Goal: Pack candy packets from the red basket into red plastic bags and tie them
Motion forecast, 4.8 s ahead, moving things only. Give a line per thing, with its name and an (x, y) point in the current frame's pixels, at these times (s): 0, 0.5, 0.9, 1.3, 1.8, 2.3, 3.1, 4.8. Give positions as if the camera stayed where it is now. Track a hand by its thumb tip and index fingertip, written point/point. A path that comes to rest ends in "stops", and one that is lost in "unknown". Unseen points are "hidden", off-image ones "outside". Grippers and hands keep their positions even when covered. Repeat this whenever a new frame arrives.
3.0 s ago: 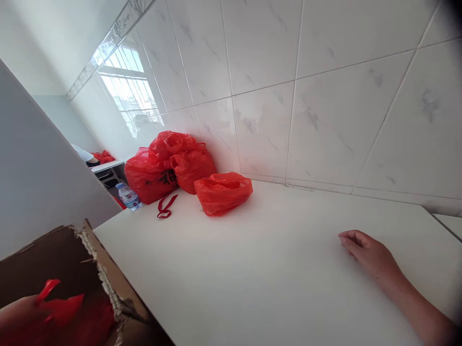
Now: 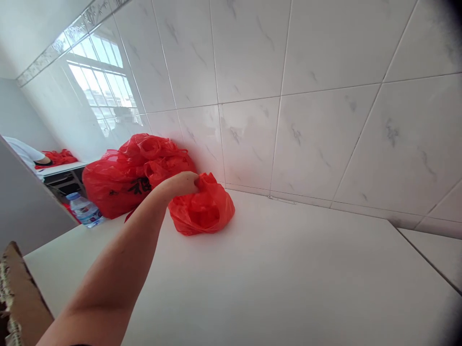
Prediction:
small red plastic bag: (205, 187) (189, 169) (282, 240) (313, 264) (306, 270) (309, 297) (317, 275) (302, 287)
left hand: (197, 189)/(195, 190) (180, 169)/(188, 169) (263, 209)/(265, 204) (272, 239)/(271, 243) (252, 223)/(250, 225) unknown

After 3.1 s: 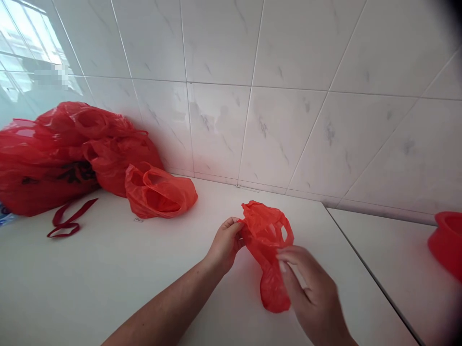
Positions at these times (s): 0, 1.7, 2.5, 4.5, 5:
small red plastic bag: (269, 248) (257, 261) (264, 274) (265, 251) (265, 251)
left hand: (248, 227)/(243, 230) (231, 238)/(232, 245) (238, 250)/(241, 230) (253, 267)/(263, 274) (255, 268)/(263, 276)
right hand: (286, 265)/(278, 259) (284, 291)/(273, 297) (299, 307)/(283, 291) unknown

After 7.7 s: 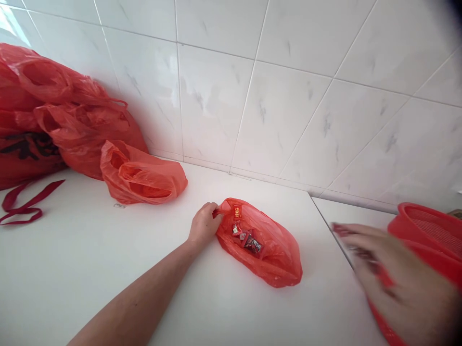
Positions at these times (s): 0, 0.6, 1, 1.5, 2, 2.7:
small red plastic bag: (261, 243) (247, 216) (250, 218) (262, 193) (260, 201) (256, 211)
handful of candy packets: (245, 235) (245, 235) (239, 208) hidden hidden hidden
left hand: (219, 215)/(220, 217) (212, 192)/(213, 202) (217, 188)/(219, 193) (226, 145)/(227, 151) (223, 150)/(225, 156) (235, 218)/(224, 193)

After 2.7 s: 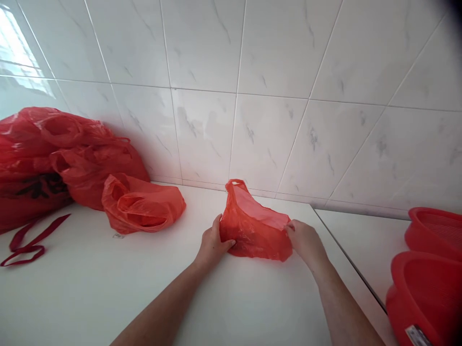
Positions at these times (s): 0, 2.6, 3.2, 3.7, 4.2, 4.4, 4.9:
small red plastic bag: (254, 231) (249, 240) (243, 244) (246, 250) (251, 250) (250, 250) (246, 251)
left hand: (233, 240)/(221, 214) (245, 230)/(246, 221) (231, 218)/(227, 225) (248, 228)/(244, 227) (249, 228)/(246, 211) (240, 217)/(251, 223) (240, 220)/(243, 219)
right hand: (288, 228)/(287, 233) (260, 214)/(257, 215) (266, 210)/(250, 215) (244, 222)/(240, 223) unknown

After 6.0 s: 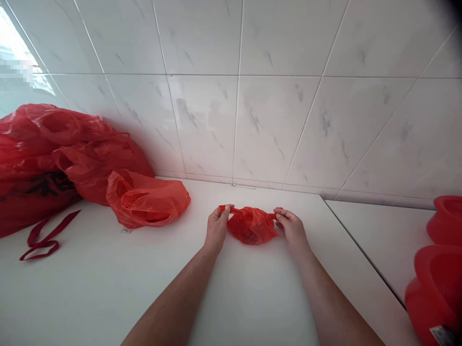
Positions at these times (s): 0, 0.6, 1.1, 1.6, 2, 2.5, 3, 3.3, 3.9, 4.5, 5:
small red plastic bag: (252, 226) (250, 232) (249, 232) (254, 232) (254, 234) (249, 233) (252, 233) (251, 238) (258, 241) (255, 243) (252, 243)
left hand: (230, 207)/(234, 206) (251, 228)/(248, 213) (250, 226)/(250, 222) (241, 216)/(248, 213) (236, 218)/(242, 215) (232, 215)/(231, 212) (231, 210)/(238, 219) (230, 209)/(237, 218) (263, 233)/(258, 220) (248, 228)/(252, 234) (249, 227)/(258, 224)
right hand: (277, 214)/(275, 210) (251, 228)/(251, 215) (254, 226)/(250, 217) (280, 219)/(277, 213) (286, 218)/(288, 214) (274, 226)/(273, 216) (277, 218)/(274, 217) (259, 217)/(259, 229) (252, 223)/(248, 229) (257, 222)/(252, 224) (255, 226)/(256, 226)

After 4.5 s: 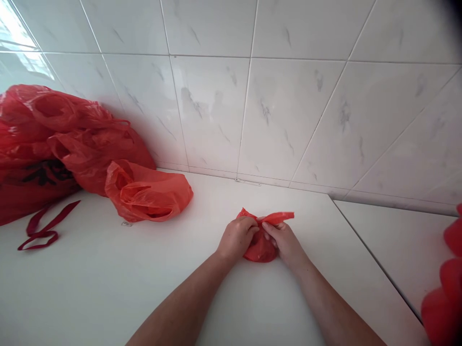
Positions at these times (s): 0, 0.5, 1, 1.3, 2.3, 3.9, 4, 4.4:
left hand: (254, 228)/(258, 233) (256, 226)/(264, 224) (253, 229)/(256, 236) (254, 230)/(252, 237) (254, 233)/(257, 234) (266, 236)/(261, 228) (266, 236)/(262, 229) (260, 236)/(258, 226)
right hand: (264, 222)/(258, 223) (262, 226)/(262, 226) (257, 233)/(260, 233) (262, 233)/(260, 228) (266, 222)/(267, 226) unknown

